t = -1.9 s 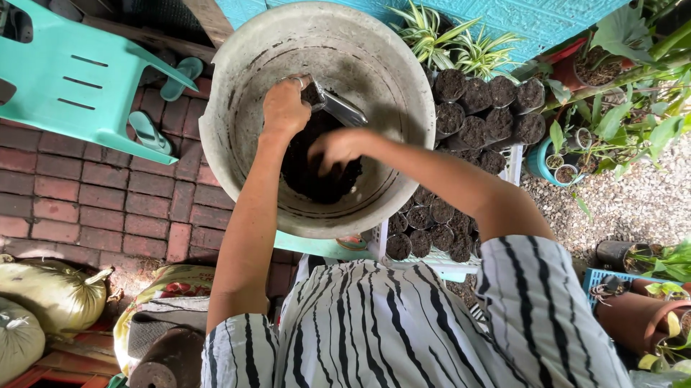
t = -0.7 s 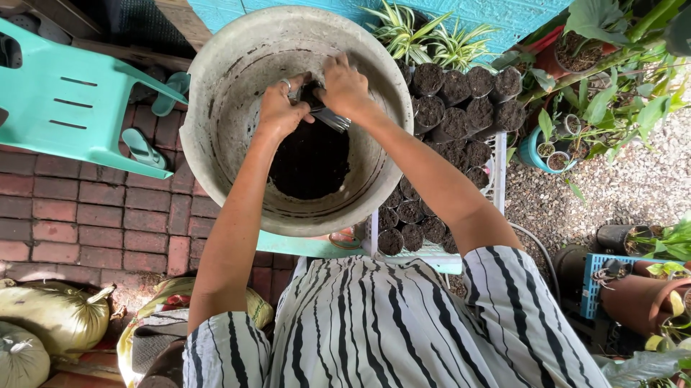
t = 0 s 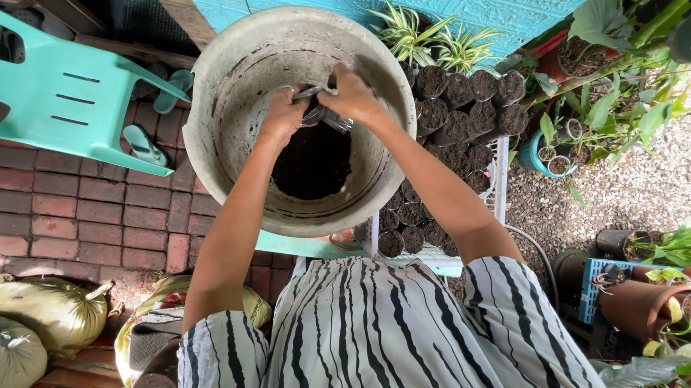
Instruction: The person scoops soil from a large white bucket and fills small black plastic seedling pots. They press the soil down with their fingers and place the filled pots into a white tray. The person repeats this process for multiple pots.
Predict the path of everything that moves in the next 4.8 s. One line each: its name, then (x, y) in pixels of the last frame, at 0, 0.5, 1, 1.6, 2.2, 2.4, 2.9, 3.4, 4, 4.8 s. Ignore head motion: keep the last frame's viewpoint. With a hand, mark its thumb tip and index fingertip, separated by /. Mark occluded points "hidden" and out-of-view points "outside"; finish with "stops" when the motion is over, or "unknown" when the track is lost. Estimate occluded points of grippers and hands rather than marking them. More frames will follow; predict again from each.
left hand: (311, 103)/(316, 93) (300, 93)/(303, 92) (307, 100)/(311, 102) (317, 112)/(313, 101) (299, 120)/(299, 119) (294, 130)/(291, 127) (309, 110)/(308, 107) (302, 112)/(303, 101) (314, 124)/(306, 115) (318, 120)/(298, 116)
right hand: (323, 96)/(333, 78) (313, 108)/(318, 99) (315, 109)/(318, 108) (319, 114)/(319, 110) (327, 112)/(326, 100) (331, 119)/(330, 113) (319, 118)/(316, 110) (325, 122)/(323, 122) (331, 126)/(327, 125) (324, 130)/(325, 126)

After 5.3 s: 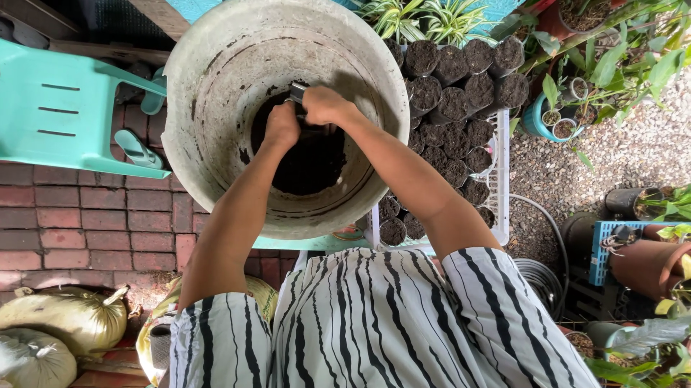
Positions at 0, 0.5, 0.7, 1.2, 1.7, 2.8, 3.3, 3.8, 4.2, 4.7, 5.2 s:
left hand: (290, 112)/(292, 111) (290, 115)/(293, 98) (300, 115)/(293, 106) (274, 106)/(277, 87) (277, 112)/(279, 108) (282, 114)/(288, 100) (296, 116)/(293, 99) (291, 117)/(290, 107) (290, 122)/(294, 99) (286, 115)/(294, 100) (291, 114)/(297, 99)
right hand: (315, 122)/(314, 123) (318, 103)/(315, 95) (310, 104)/(313, 70) (314, 94)/(323, 71) (286, 177)/(289, 170) (294, 185)/(290, 180) (295, 90)/(300, 85) (315, 120)/(318, 121) (283, 189)/(281, 181) (299, 187)/(297, 183) (303, 108)/(300, 100)

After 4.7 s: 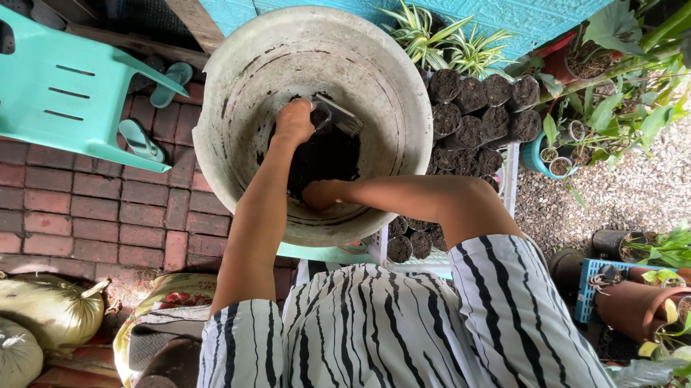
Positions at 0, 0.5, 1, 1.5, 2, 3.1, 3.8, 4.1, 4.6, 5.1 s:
right hand: (310, 192)/(307, 188) (322, 115)/(320, 107) (340, 135)/(341, 135) (296, 190)/(293, 179) (320, 172)/(319, 165) (331, 156)/(330, 151) (327, 159)/(323, 154) (328, 124)/(324, 117) (329, 118)/(329, 117) (324, 171)/(324, 168)

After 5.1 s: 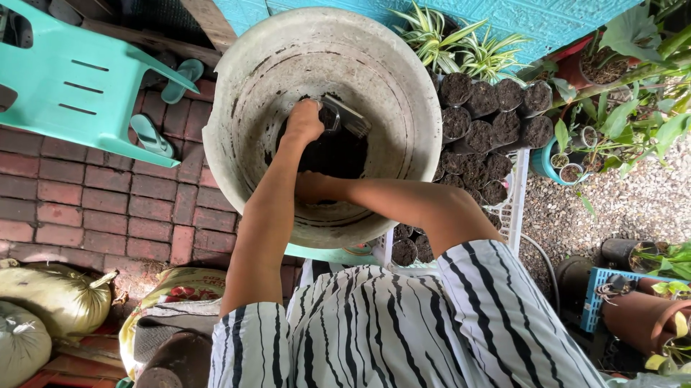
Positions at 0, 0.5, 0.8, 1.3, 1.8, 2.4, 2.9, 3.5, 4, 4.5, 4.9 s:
right hand: (331, 172)/(331, 169) (325, 201)/(325, 197) (326, 199)/(328, 197) (329, 120)/(328, 111) (328, 108)/(333, 100) (324, 123)/(328, 115) (342, 130)/(341, 126) (302, 191)/(291, 172) (315, 200)/(316, 190) (337, 161)/(333, 154) (336, 111)/(335, 101)

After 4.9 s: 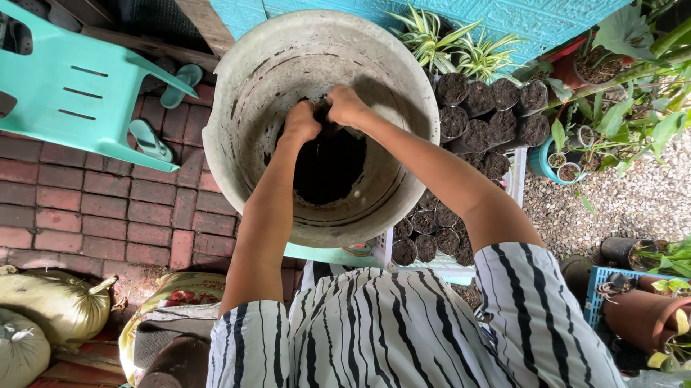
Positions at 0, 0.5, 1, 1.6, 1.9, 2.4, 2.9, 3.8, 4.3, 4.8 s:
stack of flat folded plastic bags: (347, 119) (347, 119) (347, 119) (347, 119) (347, 119) (347, 119) (347, 119) (368, 150) (312, 173) (312, 173)
right hand: (333, 114)/(332, 104) (314, 178)/(313, 170) (310, 201)/(308, 191) (300, 204)/(303, 205) (327, 178)/(318, 170) (331, 119)/(330, 113) (320, 101)/(328, 102) (364, 145)/(360, 139) (354, 164)/(347, 150) (344, 189)/(344, 180)

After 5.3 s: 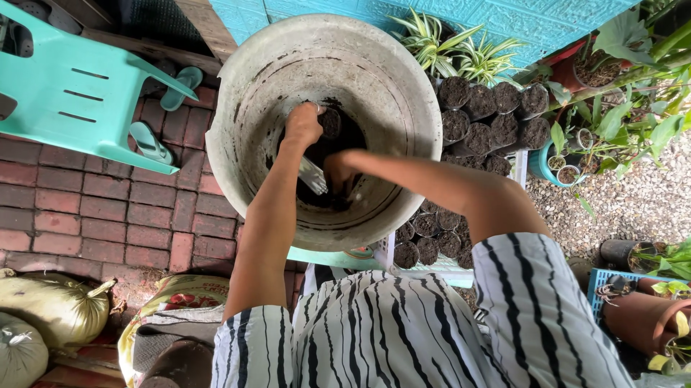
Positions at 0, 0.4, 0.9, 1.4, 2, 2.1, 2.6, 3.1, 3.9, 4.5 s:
left hand: (310, 126)/(325, 109) (312, 124)/(322, 109) (313, 123)/(317, 114) (313, 122)/(322, 109) (315, 123)/(310, 111) (312, 118)/(302, 105) (320, 124)/(311, 127) (301, 101)/(304, 110) (309, 105)/(338, 93) (312, 107)/(329, 103)
right hand: (335, 192)/(329, 189) (329, 117)/(328, 110) (324, 116)/(328, 104) (330, 101)/(335, 94) (338, 105)/(344, 100) (333, 116)/(346, 119) (335, 121)/(348, 118) (335, 109)/(335, 106) (359, 86)/(362, 83) (331, 120)/(337, 111)

